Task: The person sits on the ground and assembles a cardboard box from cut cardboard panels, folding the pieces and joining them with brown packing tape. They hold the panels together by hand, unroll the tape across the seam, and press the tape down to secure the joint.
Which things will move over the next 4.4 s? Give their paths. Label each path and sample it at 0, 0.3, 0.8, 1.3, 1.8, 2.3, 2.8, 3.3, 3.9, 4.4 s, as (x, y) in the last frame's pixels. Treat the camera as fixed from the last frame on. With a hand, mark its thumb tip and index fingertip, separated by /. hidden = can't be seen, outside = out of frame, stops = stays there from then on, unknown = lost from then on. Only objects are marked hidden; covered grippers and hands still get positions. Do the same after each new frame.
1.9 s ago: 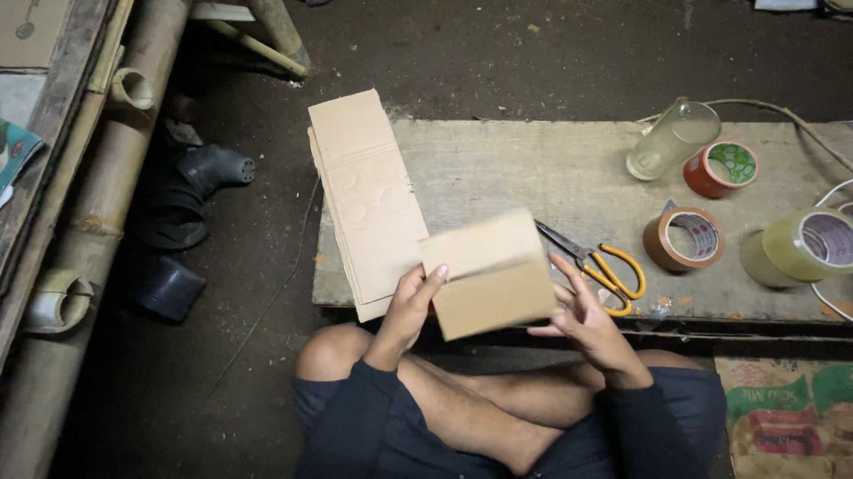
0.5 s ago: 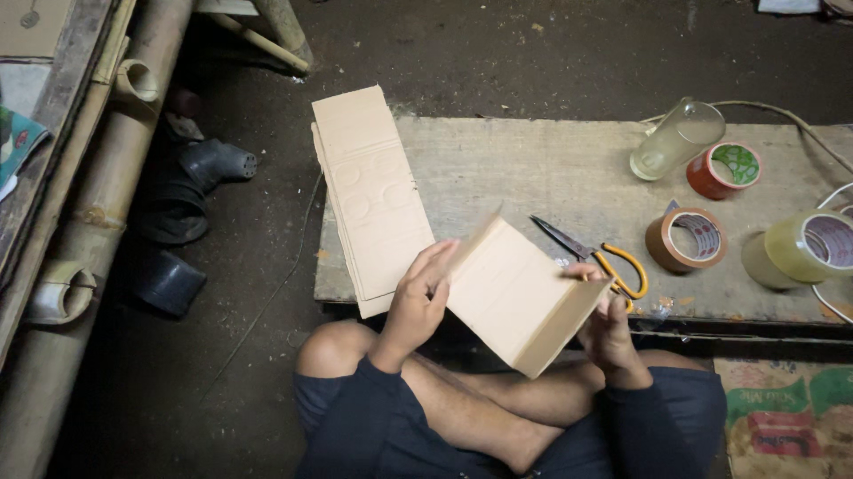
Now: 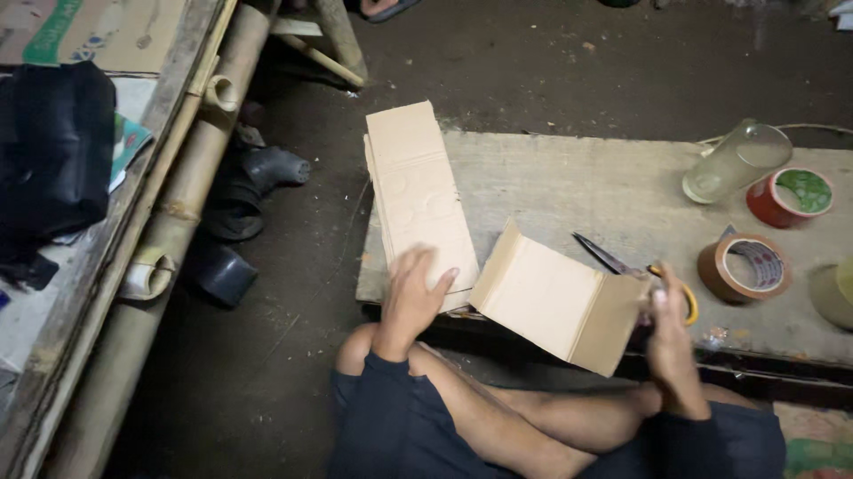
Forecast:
short creased cardboard panel: (549, 298) (549, 298) (549, 298) (549, 298) (549, 298) (549, 298) (549, 298) (549, 298) (549, 298) (527, 298)
long cardboard panel with circular dents: (421, 200) (421, 199) (407, 199) (411, 192) (469, 147) (598, 338) (507, 352) (493, 303) (597, 260) (690, 288)
long plain cardboard panel: (381, 226) (381, 226) (366, 211) (390, 222) stops
left hand: (459, 278)/(439, 248) (441, 317)/(422, 251) (421, 279)/(364, 225) (405, 259)/(339, 221) (431, 275)/(424, 243) (481, 363)/(511, 349) (471, 310)/(484, 293) (441, 274)/(446, 250) (473, 281)/(449, 250) (468, 259)/(470, 217)
right hand: (652, 294)/(659, 264) (649, 314)/(658, 288) (660, 310)/(664, 295) (710, 304)/(712, 299) (643, 329)/(643, 302) (650, 330)/(649, 306) (584, 364)/(568, 333) (564, 378)/(546, 350) (704, 380)/(708, 347) (722, 377)/(736, 350)

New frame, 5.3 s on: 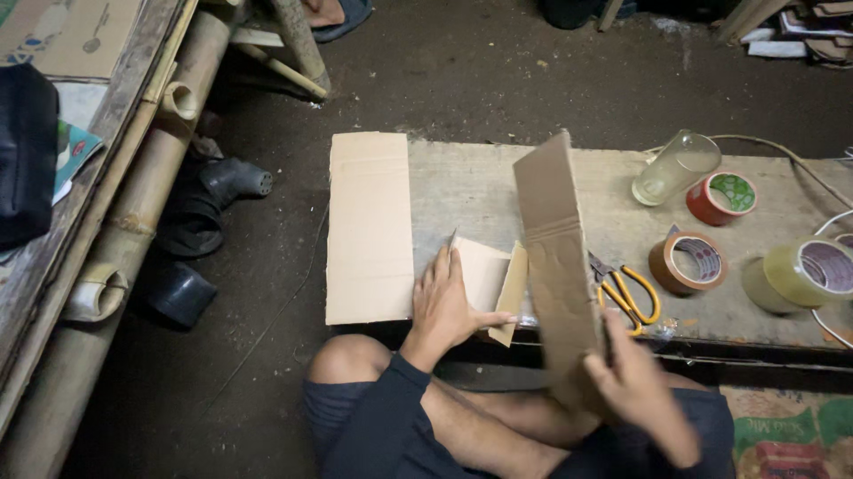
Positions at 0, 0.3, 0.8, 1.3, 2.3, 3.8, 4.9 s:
short creased cardboard panel: (482, 279) (487, 288) (491, 289) (490, 289) (510, 299) stops
long cardboard panel with circular dents: (562, 273) (599, 265) (582, 279) stops
left hand: (514, 323)/(449, 245) (493, 341)/(459, 242) (507, 343)/(459, 242) (507, 343)/(463, 245) (538, 347)/(496, 259) (521, 329)/(494, 269) (521, 329)/(494, 269)
right hand: (592, 355)/(605, 304) (676, 335)/(672, 287) (674, 325)/(660, 280) (670, 328)/(658, 286) (669, 326)/(661, 288) (653, 314)/(653, 297) (647, 315)/(653, 293)

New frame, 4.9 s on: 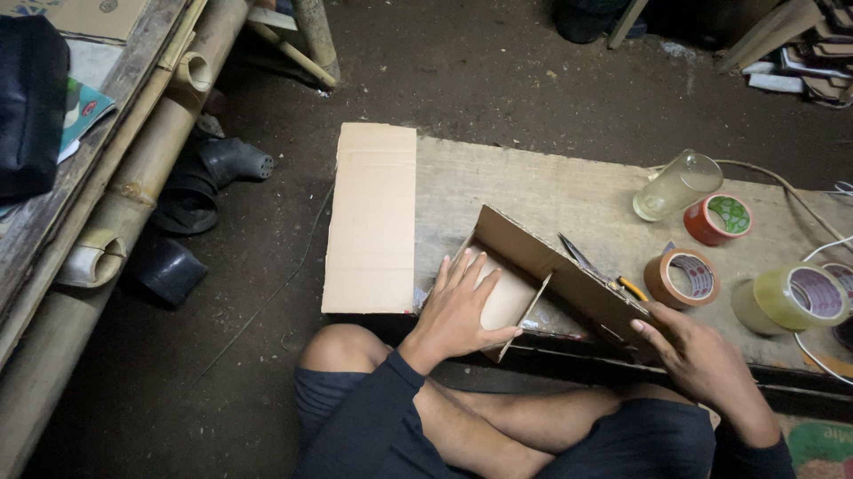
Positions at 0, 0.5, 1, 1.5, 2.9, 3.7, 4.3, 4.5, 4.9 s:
short creased cardboard panel: (507, 301) (507, 301) (508, 296) (498, 305) (455, 346) (474, 292) (448, 270) stops
long cardboard panel with circular dents: (574, 287) (574, 287) (576, 284) (570, 277) (504, 277) (542, 272) (539, 277) stops
yellow-handled scissors: (613, 282) (613, 282) (613, 282) (613, 282) (630, 288) stops
left hand: (517, 331)/(495, 271) (516, 332)/(494, 271) (519, 329)/(495, 266) (464, 268)/(451, 225) (433, 257)/(424, 244) (485, 241)/(461, 194) (487, 313)/(461, 230) (481, 325)/(471, 237) (498, 303)/(474, 235)
right hand: (640, 328)/(647, 308) (640, 328)/(647, 307) (643, 325)/(651, 304) (647, 325)/(650, 305) (563, 311)/(578, 277) (529, 337)/(566, 288) (533, 334)/(566, 292) (538, 335)/(560, 296) (539, 337)/(557, 298)

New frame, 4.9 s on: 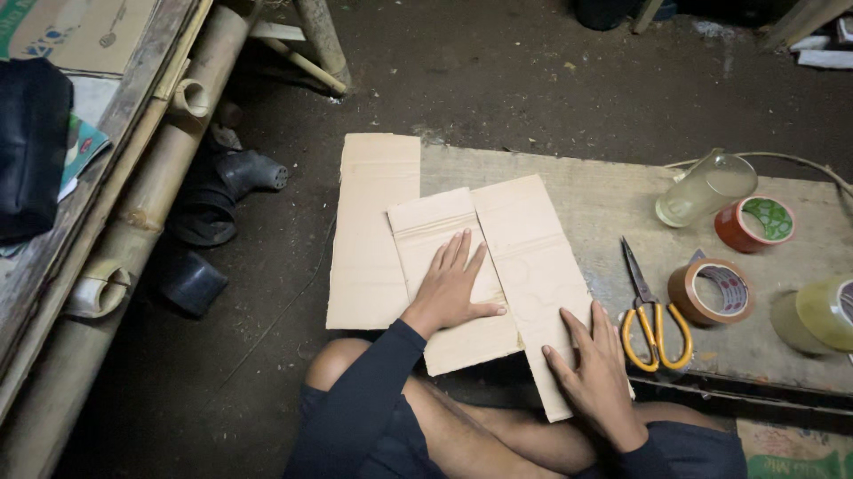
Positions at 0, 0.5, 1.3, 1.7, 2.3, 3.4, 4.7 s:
short creased cardboard panel: (454, 281) (452, 280) (462, 286) (462, 288) (461, 283) (460, 286) (483, 288)
long cardboard panel with circular dents: (548, 290) (548, 294) (551, 300) (551, 296) (551, 303) (588, 322) (595, 300)
left hand: (505, 315)/(480, 243) (493, 305)/(472, 241) (505, 308)/(480, 235) (507, 261)/(482, 203) (504, 263)/(489, 209) (348, 217)/(320, 198) (522, 311)/(517, 262)
right hand: (547, 350)/(567, 309) (536, 360)/(568, 309) (527, 372)/(548, 316) (532, 378)/(548, 320) (541, 352)/(539, 310) (499, 297)/(504, 263) (572, 275)/(573, 254)

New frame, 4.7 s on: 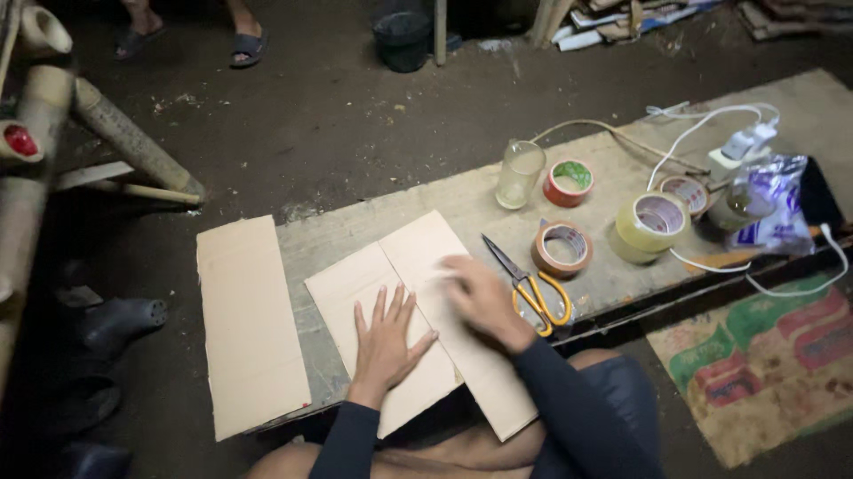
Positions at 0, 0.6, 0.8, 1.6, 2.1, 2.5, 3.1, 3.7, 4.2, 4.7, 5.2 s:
short creased cardboard panel: (377, 335) (363, 322) stops
brown packing tape roll: (562, 247) (520, 244) (440, 328) (437, 330) (429, 345) (429, 346) (445, 332) (448, 354) (434, 352) (420, 351) (425, 351)
left hand: (433, 335)/(410, 294) (411, 335)/(380, 293) (429, 359)/(401, 310) (431, 366)/(413, 329) (431, 367)/(411, 328) (436, 373)/(416, 332) (429, 368)/(403, 329) (426, 368)/(415, 327) (418, 368)/(400, 333) (416, 374)/(400, 333) (407, 371)/(401, 339)
right hand: (455, 285)/(448, 267) (542, 270)/(543, 252) (480, 330)/(465, 305) (458, 348)/(449, 291) (453, 351)/(439, 311) (455, 353)/(437, 311) (473, 341)/(456, 308) (443, 373)/(451, 323) (450, 373)/(455, 318) (446, 371)/(433, 324) (449, 375)/(439, 328)

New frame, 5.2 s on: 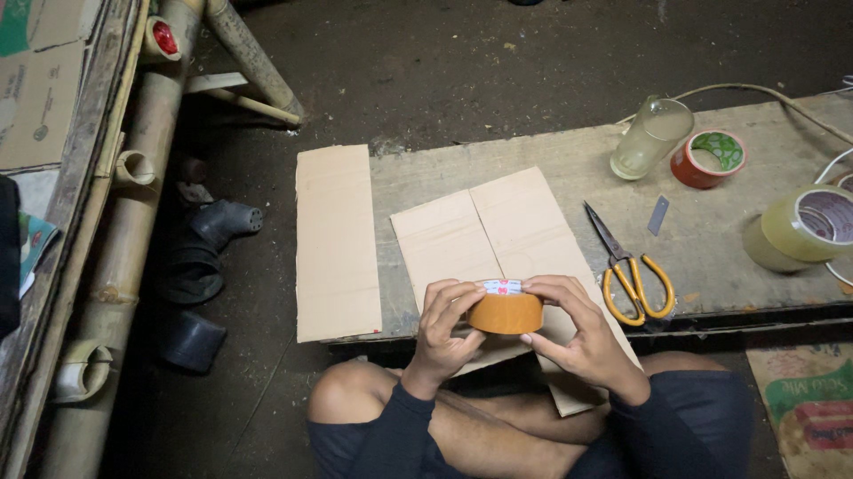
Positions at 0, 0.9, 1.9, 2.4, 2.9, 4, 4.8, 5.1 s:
brown packing tape roll: (505, 309) (501, 314) (501, 311) (496, 311) (456, 305) (479, 310) (516, 284) (520, 279)
left hand: (480, 324)/(483, 291) (499, 333)/(491, 293) (483, 326)/(476, 284) (487, 303)/(476, 274) (443, 291)/(433, 265) (462, 299)/(462, 270) (474, 308)/(475, 277) (484, 304)/(485, 284)
right hand: (526, 339)/(526, 290) (521, 340)/(516, 292) (526, 340)/(527, 302) (518, 329)/(525, 310) (481, 317)/(484, 300) (492, 333)/(500, 318) (490, 328)/(508, 281) (499, 321)/(506, 289)

